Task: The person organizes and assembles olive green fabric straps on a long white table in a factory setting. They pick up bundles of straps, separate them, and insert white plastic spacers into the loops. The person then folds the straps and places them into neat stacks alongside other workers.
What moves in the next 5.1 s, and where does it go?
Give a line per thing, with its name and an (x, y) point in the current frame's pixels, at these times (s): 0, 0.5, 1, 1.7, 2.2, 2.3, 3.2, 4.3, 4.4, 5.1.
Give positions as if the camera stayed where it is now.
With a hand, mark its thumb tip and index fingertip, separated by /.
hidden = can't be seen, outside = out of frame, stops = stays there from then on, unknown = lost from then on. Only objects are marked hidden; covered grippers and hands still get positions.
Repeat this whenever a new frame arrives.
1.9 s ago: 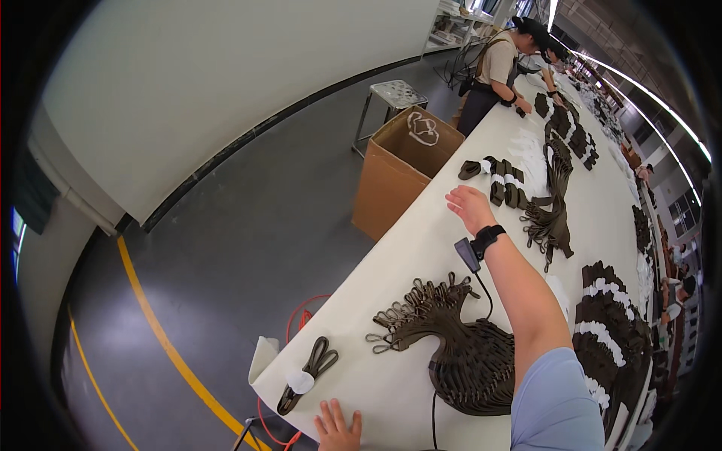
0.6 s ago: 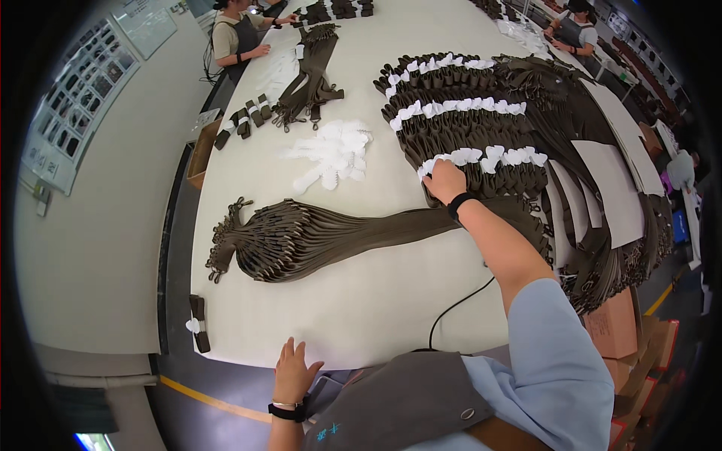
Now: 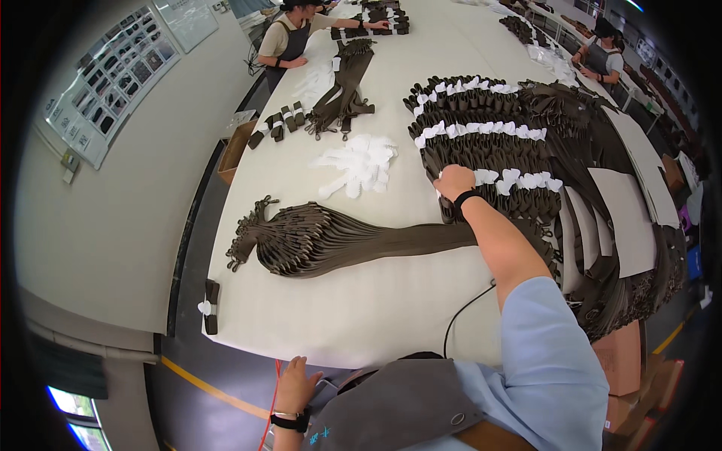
folded olive strap with white band: (447, 186) (381, 317) (384, 337) (378, 336) (384, 328) (382, 324) (383, 316) (387, 323) (386, 324) (386, 330)
left hand: (319, 374)/(303, 358) (350, 326)/(337, 296) (354, 334)/(355, 311) (350, 320)/(354, 310) (352, 307)/(358, 302) (352, 304)/(357, 298) (364, 327)/(356, 308) (380, 340)/(374, 328) (377, 337)/(366, 323) (367, 327)/(360, 309)
right hand: (438, 183)/(449, 184) (400, 332)/(409, 314) (399, 358)/(407, 333) (395, 351)/(404, 337) (401, 347)/(405, 330) (400, 346)/(405, 325) (408, 334)/(409, 308) (408, 341)/(409, 321) (410, 340)/(411, 322) (413, 348)/(412, 328)

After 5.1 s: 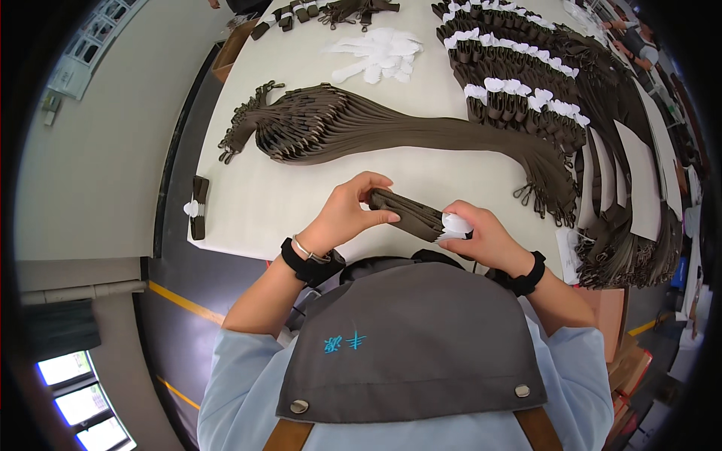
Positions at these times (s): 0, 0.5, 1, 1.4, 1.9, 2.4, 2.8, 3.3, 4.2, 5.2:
folded olive strap with white band: (419, 219) (418, 213) (459, 91) (476, 99) (478, 101) (471, 95) stops
olive strap with metal hooks: hidden hidden hidden hidden hidden (368, 152) (349, 160) (353, 181) (396, 206) (429, 239)
left hand: (393, 215)/(386, 193) (384, 207)/(385, 185) (342, 188)/(337, 178) (315, 200)/(317, 199) (322, 168)/(319, 157) (311, 168)/(310, 167) (304, 170)/(305, 169) (293, 178)/(289, 172) (401, 225)/(392, 193) (401, 265)/(373, 264)
right hand: (445, 245)/(444, 222) (436, 235)/(438, 217) (458, 107)/(469, 105) (480, 96)/(493, 88) (480, 102)/(496, 86) (443, 160)/(443, 142) (407, 185)/(403, 171) (397, 189)/(393, 182) (413, 208)/(419, 211) (470, 265)/(447, 209)

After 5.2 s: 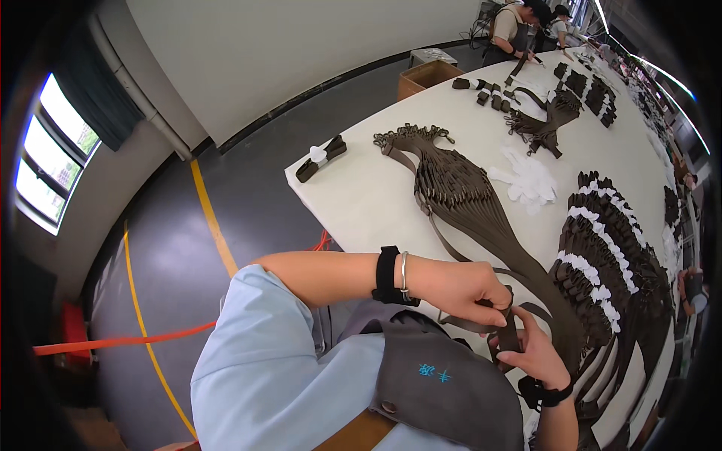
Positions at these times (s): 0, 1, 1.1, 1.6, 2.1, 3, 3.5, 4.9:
olive strap with metal hooks: (505, 327) (499, 330) (497, 330) (510, 344) (540, 290) (542, 249) (543, 252) (552, 255)
left hand: (495, 327)/(474, 315) (481, 348)/(467, 340) (481, 347)/(466, 338) (492, 359)/(474, 352) (517, 308)/(526, 305) (548, 198)/(560, 213) (546, 202)/(557, 221) (561, 218)/(566, 208)
right hand: (507, 364)/(515, 319) (499, 346)/(503, 354) (500, 346)/(505, 354) (514, 366)/(509, 356) (560, 300)/(555, 279) (513, 283)/(522, 262) (516, 284)/(517, 275) (531, 281)/(528, 287)

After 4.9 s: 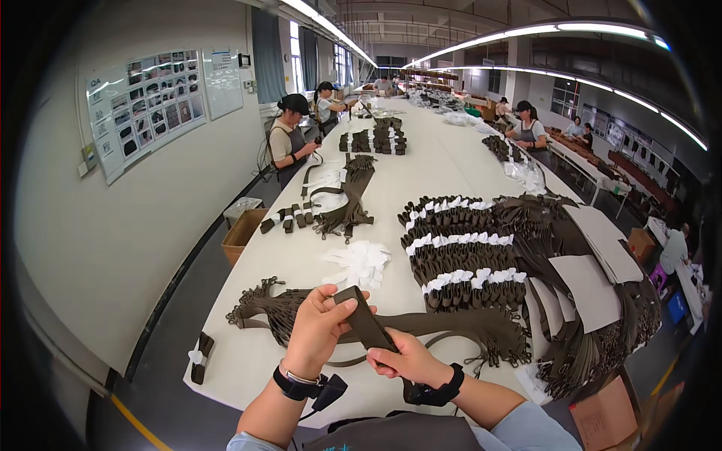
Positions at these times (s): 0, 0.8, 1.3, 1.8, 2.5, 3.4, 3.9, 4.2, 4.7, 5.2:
olive strap with metal hooks: (368, 325) (421, 293) (347, 378) (381, 372) (384, 382) (390, 372) (366, 292) (347, 271) (329, 249) (329, 261)
left hand: (349, 301)/(351, 290) (402, 346)/(403, 348) (383, 353)/(392, 360) (371, 390)/(384, 392) (363, 396)/(352, 407) (359, 385)/(352, 378) (318, 302)/(329, 276) (310, 275)/(296, 239) (308, 245)/(326, 240) (311, 234)/(317, 225)
right hand: (371, 351)/(376, 355) (412, 299)/(403, 302) (376, 366)/(362, 346) (428, 345)/(415, 337) (423, 383)/(417, 355) (432, 368)/(433, 356) (421, 312)/(421, 290) (412, 294)/(404, 267) (381, 290)/(370, 253) (334, 305)/(351, 254)

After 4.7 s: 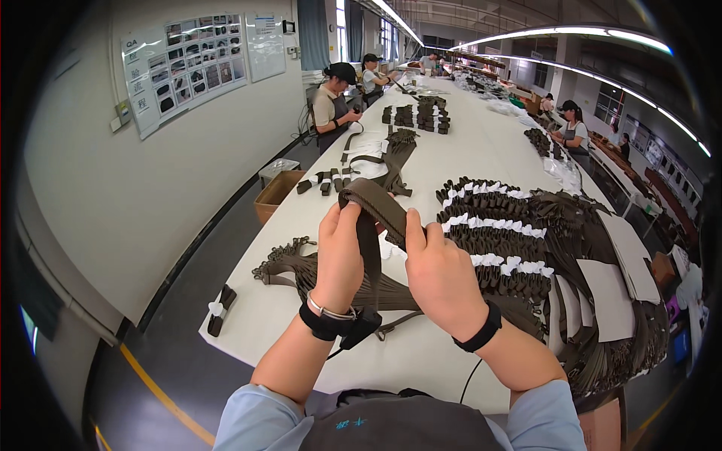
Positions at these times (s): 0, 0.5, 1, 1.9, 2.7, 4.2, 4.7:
olive strap with metal hooks: (378, 205) (375, 219) (395, 238) (454, 245) (422, 318) (378, 361) (376, 364)
left hand: (358, 198)/(376, 196) (362, 189)/(368, 181) (388, 180)/(400, 182) (434, 280)/(427, 297) (364, 365)/(363, 363) (356, 368)/(357, 363) (359, 368)/(357, 363)
right hand: (423, 254)/(419, 215) (373, 264)/(398, 215) (384, 265)/(379, 259) (463, 231)/(443, 236) (417, 333)/(433, 331) (390, 374)/(393, 363) (392, 376)/(394, 364)

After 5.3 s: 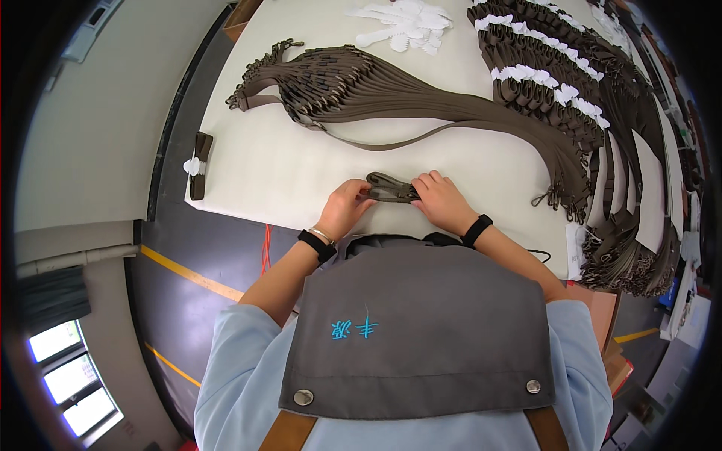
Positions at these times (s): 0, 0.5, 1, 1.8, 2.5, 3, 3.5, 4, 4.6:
olive strap with metal hooks: (393, 189) (397, 188) (396, 185) (402, 183) (414, 184) (401, 172) (342, 126) (325, 104) (410, 111)
white paper band: hidden hidden hidden hidden hidden (376, 28) (376, 35) (356, 7) (359, 86)
left hand: (372, 202)/(367, 188) (378, 200)/(380, 189) (383, 187)/(378, 169) (389, 190)/(389, 179) (402, 194)/(405, 181) (390, 182)/(388, 170) (343, 134)/(347, 137) (324, 106)/(337, 107) (390, 140)/(378, 107)
right hand: (416, 204)/(417, 187) (416, 204)/(415, 184) (418, 199)/(417, 182) (417, 193)/(414, 176) (421, 194)/(420, 181) (410, 175)/(409, 158) (399, 47)/(395, 42) (383, 25)/(382, 22) (406, 113)/(387, 97)

